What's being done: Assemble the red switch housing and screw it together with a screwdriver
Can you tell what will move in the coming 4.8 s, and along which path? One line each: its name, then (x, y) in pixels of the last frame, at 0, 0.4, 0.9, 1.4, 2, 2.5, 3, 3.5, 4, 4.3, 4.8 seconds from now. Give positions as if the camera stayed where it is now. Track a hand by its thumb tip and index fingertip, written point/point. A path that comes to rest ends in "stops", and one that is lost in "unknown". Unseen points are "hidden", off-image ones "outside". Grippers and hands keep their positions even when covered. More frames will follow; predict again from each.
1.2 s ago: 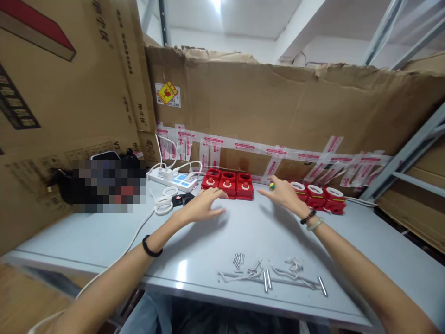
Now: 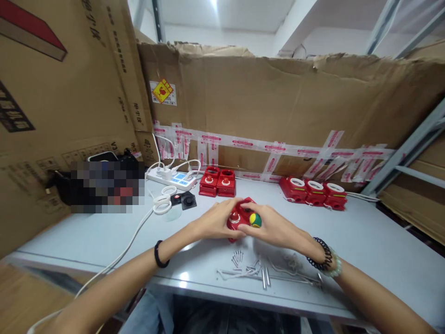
red switch housing cover with knob: (240, 217) (242, 225) (257, 198) (274, 202) (271, 204) (269, 206) (276, 212) (271, 213) (272, 213) (271, 214) (274, 221)
red switch housing base: (235, 237) (246, 239) (246, 235) stops
green and yellow screwdriver: (255, 220) (269, 216) (289, 232) (289, 232) (289, 232) (289, 232) (289, 232) hidden hidden hidden hidden
white plastic ring: hidden hidden hidden hidden hidden (186, 185) (260, 205) stops
left hand: (242, 234)/(247, 202) (232, 244)/(245, 208) (254, 221)/(252, 186) (200, 196)/(199, 191) (176, 197)/(173, 191) (197, 186)/(195, 174) (267, 219)/(268, 190) (267, 223)/(269, 192) (266, 220)/(266, 192) (267, 219)/(264, 192) (267, 226)/(270, 193)
right hand: (241, 224)/(239, 213) (268, 217)/(267, 216) (267, 217)/(261, 192) (275, 209)/(271, 187) (270, 215)/(270, 190) (268, 222)/(269, 191) (268, 231)/(271, 197) (264, 234)/(270, 199) (262, 234)/(270, 200) (260, 235)/(272, 200) (276, 233)/(266, 204)

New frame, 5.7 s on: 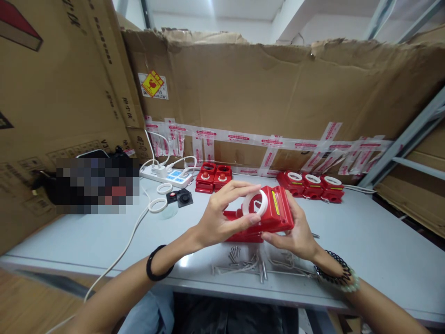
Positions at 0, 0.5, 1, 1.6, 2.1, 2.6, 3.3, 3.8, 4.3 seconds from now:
red switch housing cover with knob: (272, 212) (271, 213) (269, 213) (274, 229) (273, 230) (268, 221) (268, 221) (273, 222) (279, 230)
white plastic ring: (255, 204) (254, 205) (253, 205) (257, 214) (255, 212) (255, 204) (257, 204) (258, 205) (261, 217)
left hand: (259, 220)/(264, 188) (260, 226)/(265, 192) (262, 222)/(259, 191) (254, 227)/(276, 206) (255, 231)/(266, 201) (257, 224)/(261, 191) (258, 222)/(263, 192) (256, 228)/(265, 194) (247, 219)/(269, 221)
right hand: (259, 235)/(267, 196) (261, 237)/(264, 196) (257, 234)/(271, 193) (282, 213)/(258, 216) (277, 213)/(261, 217) (271, 220)/(258, 203) (274, 207)/(255, 208) (278, 202)/(256, 215) (279, 199)/(263, 242)

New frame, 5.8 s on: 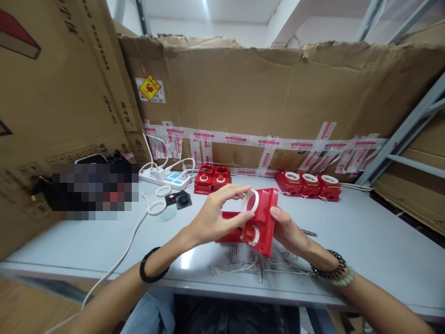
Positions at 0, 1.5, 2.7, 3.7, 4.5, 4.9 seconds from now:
red switch housing cover with knob: (261, 220) (267, 197) (262, 204) stops
white plastic ring: (250, 202) (263, 190) (269, 202) stops
black square plastic insert: (183, 199) (185, 199) (245, 218) stops
clear glass disc: (168, 212) (168, 212) (168, 212) (178, 203) (245, 215) (245, 214)
left hand: (252, 215)/(254, 187) (185, 206)/(187, 198) (247, 229)/(252, 216) (188, 210)/(190, 199) (248, 225)/(248, 212) (248, 225)/(248, 212)
right hand: (268, 205)/(248, 210) (265, 203)/(274, 188) (253, 229)/(245, 217) (262, 217)/(259, 197) (259, 223)/(255, 204) (259, 224)/(255, 203)

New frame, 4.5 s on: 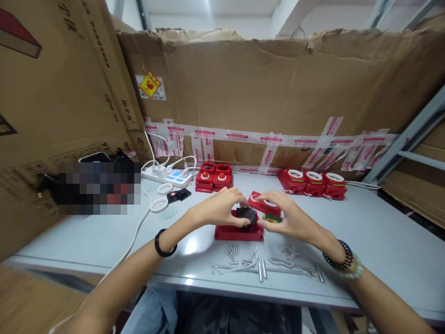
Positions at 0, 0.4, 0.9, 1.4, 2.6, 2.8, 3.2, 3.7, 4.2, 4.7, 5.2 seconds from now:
red switch housing cover with knob: (264, 203) (264, 203) (264, 203) (264, 202) (238, 219) (239, 219) (239, 217) (239, 217) (239, 220) (238, 220) (242, 223)
white plastic ring: (270, 201) (270, 201) (270, 201) (271, 199) (247, 212) (247, 212) (246, 212) (246, 212) (247, 213) (245, 214) (246, 217)
left hand: (249, 224)/(249, 210) (248, 223)/(249, 210) (248, 223)/(249, 210) (244, 222)/(247, 200) (241, 237)/(249, 204) (241, 236)/(248, 203) (239, 236)/(249, 203) (241, 236)/(250, 203) (240, 240)/(249, 207) (240, 241)/(237, 214) (251, 241)/(252, 206)
right hand: (260, 221)/(256, 203) (260, 223)/(256, 201) (262, 222)/(257, 199) (267, 209)/(268, 190) (248, 229)/(245, 220) (248, 230)/(245, 220) (249, 231)/(247, 219) (251, 231)/(242, 214) (250, 235)/(242, 216) stops

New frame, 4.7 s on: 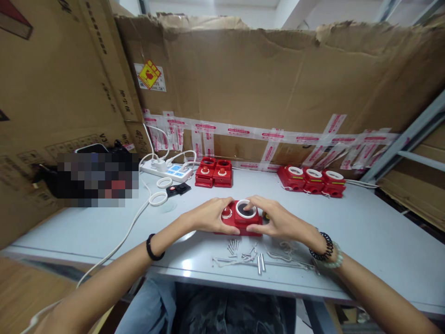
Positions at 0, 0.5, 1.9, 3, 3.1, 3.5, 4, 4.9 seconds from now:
green and yellow screwdriver: (267, 216) (267, 216) (273, 210) (281, 200) (286, 194) (281, 188) (278, 189) (257, 181)
white plastic ring: (246, 209) (247, 211) (242, 204) (237, 205) stops
small silver screw: hidden hidden (252, 247) (249, 224) (251, 214) (248, 199) (247, 200) hidden
left hand: (240, 235)/(237, 209) (251, 235)/(252, 201) (243, 230)/(247, 202) (237, 230)/(242, 202) (236, 231)/(242, 203) (237, 234)/(243, 203) stops
right hand: (249, 229)/(244, 212) (247, 231)/(244, 213) (265, 201)/(273, 202) (279, 187)/(284, 190) (286, 181)/(291, 184) (283, 178)/(286, 182) (280, 179)/(283, 183) (249, 174)/(262, 178)

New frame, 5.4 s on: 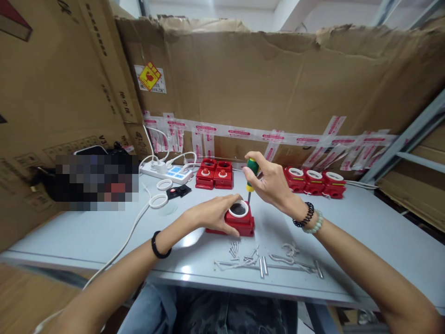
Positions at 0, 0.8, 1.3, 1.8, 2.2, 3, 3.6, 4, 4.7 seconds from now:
right hand: (246, 169)/(244, 159) (251, 169)/(249, 159) (249, 169)/(250, 165) (249, 177)/(246, 159) (249, 178)/(246, 166) (249, 172)/(251, 168) (248, 169)/(251, 165) (247, 168)/(253, 165) (250, 178)/(248, 160)

